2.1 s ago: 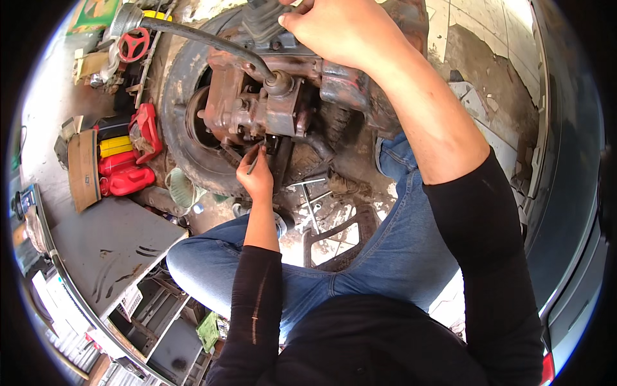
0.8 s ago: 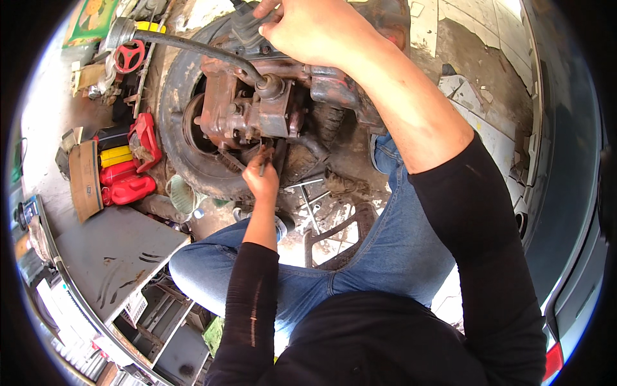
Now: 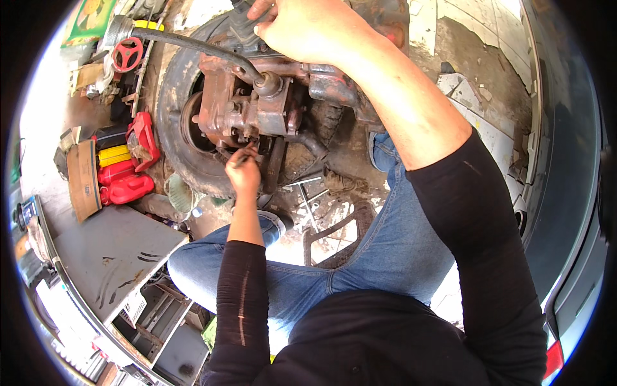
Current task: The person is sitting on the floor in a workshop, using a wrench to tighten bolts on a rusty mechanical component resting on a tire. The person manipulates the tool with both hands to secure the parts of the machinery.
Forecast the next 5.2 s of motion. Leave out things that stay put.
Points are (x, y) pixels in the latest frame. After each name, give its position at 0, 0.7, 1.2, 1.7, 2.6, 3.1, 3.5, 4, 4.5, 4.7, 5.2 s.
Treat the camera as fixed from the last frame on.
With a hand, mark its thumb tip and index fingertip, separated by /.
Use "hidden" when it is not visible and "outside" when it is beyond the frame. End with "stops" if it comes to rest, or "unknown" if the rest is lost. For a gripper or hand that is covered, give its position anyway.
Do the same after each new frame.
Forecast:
small metal wrench: (244, 159) (256, 158) (233, 153) (245, 153) (241, 158) (253, 157) (253, 159) (249, 160) (245, 160) (255, 164) (229, 145)
right hand: (268, 21)/(263, 18) (275, 23)/(268, 21) outside outside outside outside outside outside (289, 1)/(278, 1) (282, 6)/(272, 6) (284, 8)/(279, 3)

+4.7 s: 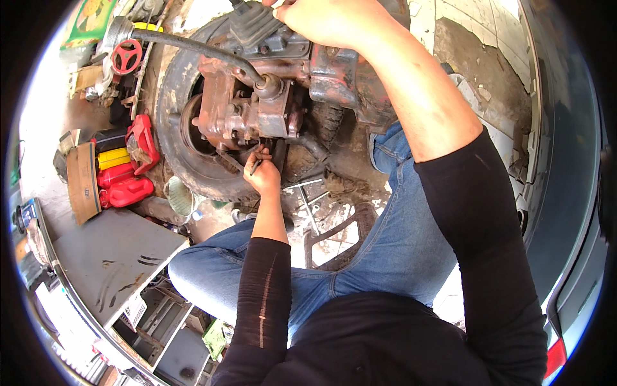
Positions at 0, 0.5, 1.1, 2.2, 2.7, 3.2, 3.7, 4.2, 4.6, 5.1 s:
small metal wrench: (256, 165) (231, 145) (231, 148) (236, 164) (190, 157) (198, 151) (218, 153) (225, 155) (225, 157) (217, 156)
left hand: (264, 154)/(267, 155) (248, 148)/(249, 149) (248, 153)/(245, 156) (251, 159)/(251, 163) (203, 153)/(201, 147) (205, 142)/(211, 140) (225, 148)/(225, 144) (232, 147)/(231, 144) (232, 151)/(231, 144) (227, 151)/(227, 146)
right hand: (288, 5)/(278, 5) (290, 7)/(285, 3) (292, 3)/outside outside (293, 6)/outside (275, 48)/(272, 35) (235, 73)/(240, 40) (232, 73)/(234, 41) stops

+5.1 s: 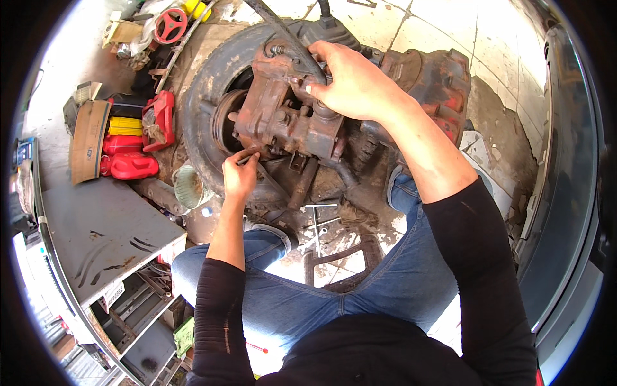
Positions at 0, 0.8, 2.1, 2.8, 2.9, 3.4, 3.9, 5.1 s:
small metal wrench: (246, 158) (257, 165) (268, 164) (259, 158) (255, 154) (260, 159) (267, 170) (244, 152)
left hand: (258, 156)/(259, 151) (263, 162)/(268, 154) (267, 164)/(274, 162) (262, 163)/(269, 163) (257, 158)/(264, 158) (262, 165)/(270, 163) (267, 169)/(272, 168) (253, 153)/(259, 149)
right hand: (313, 84)/(316, 52) (315, 84)/(314, 53) (311, 85)/(312, 53) (315, 81)/(314, 53) (314, 82)/(313, 52) (317, 81)/(314, 51) (316, 82)/(312, 51) (329, 83)/(322, 51)

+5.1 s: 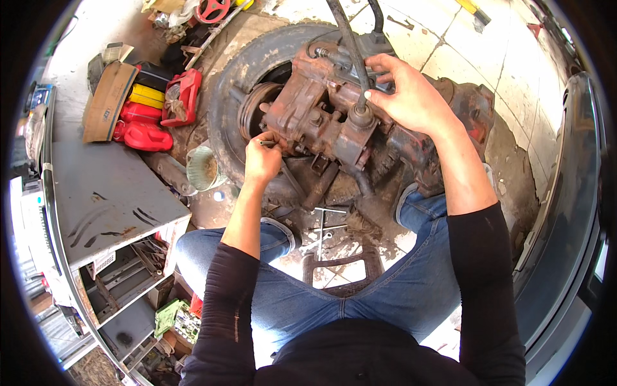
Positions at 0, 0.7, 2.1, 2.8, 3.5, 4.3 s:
small metal wrench: (268, 144) (279, 142) (269, 141) (266, 139) (270, 139) (279, 153)
left hand: (277, 146)/(283, 144) (290, 144)/(298, 144) (273, 142)/(279, 142) (274, 141)/(280, 141) (275, 142)/(280, 142) (282, 154)/(288, 154)

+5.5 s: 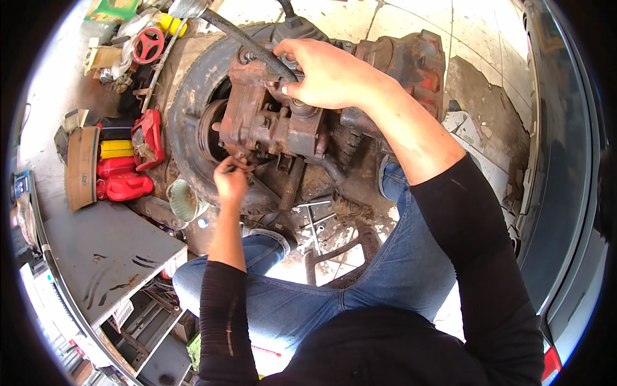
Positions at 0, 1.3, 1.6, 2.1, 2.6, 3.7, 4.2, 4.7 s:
small metal wrench: (231, 168) (244, 159) (249, 161) (248, 168) (241, 173) (243, 160) (239, 162) (240, 166)
left hand: (245, 169)/(249, 165) (248, 158)/(253, 156) (252, 156)/(255, 160) (252, 160)/(253, 166) (249, 169)/(254, 171) (247, 163)/(254, 163) stops

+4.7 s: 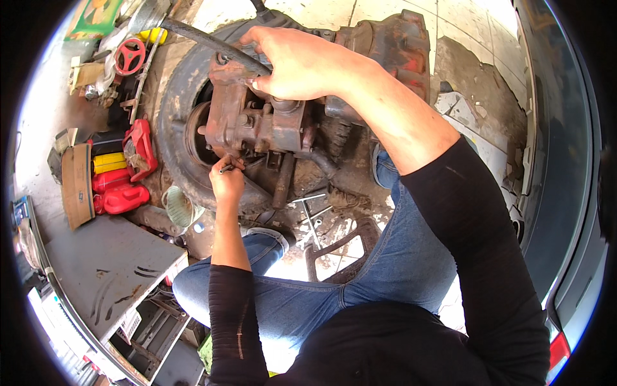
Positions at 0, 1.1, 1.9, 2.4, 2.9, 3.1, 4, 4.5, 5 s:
small metal wrench: (228, 168) (239, 171) (223, 173) (219, 168) (245, 171) (237, 166) (260, 172) (242, 162) (223, 132)
left hand: (237, 160)/(238, 165) (240, 169)/(246, 168) (237, 160)/(238, 167) (232, 165)/(232, 170) (251, 175)/(255, 174) (250, 170)/(253, 169) (267, 166)/(269, 168) (250, 169)/(255, 167) (231, 155)/(227, 141)
right hand: (260, 83)/(251, 45) (259, 86)/(249, 50) (258, 78)/(255, 27) (264, 76)/(262, 26) (265, 75)/(258, 25) (265, 74)/(258, 25) (262, 77)/(256, 28) (263, 82)/(252, 39) (224, 155)/(215, 120)

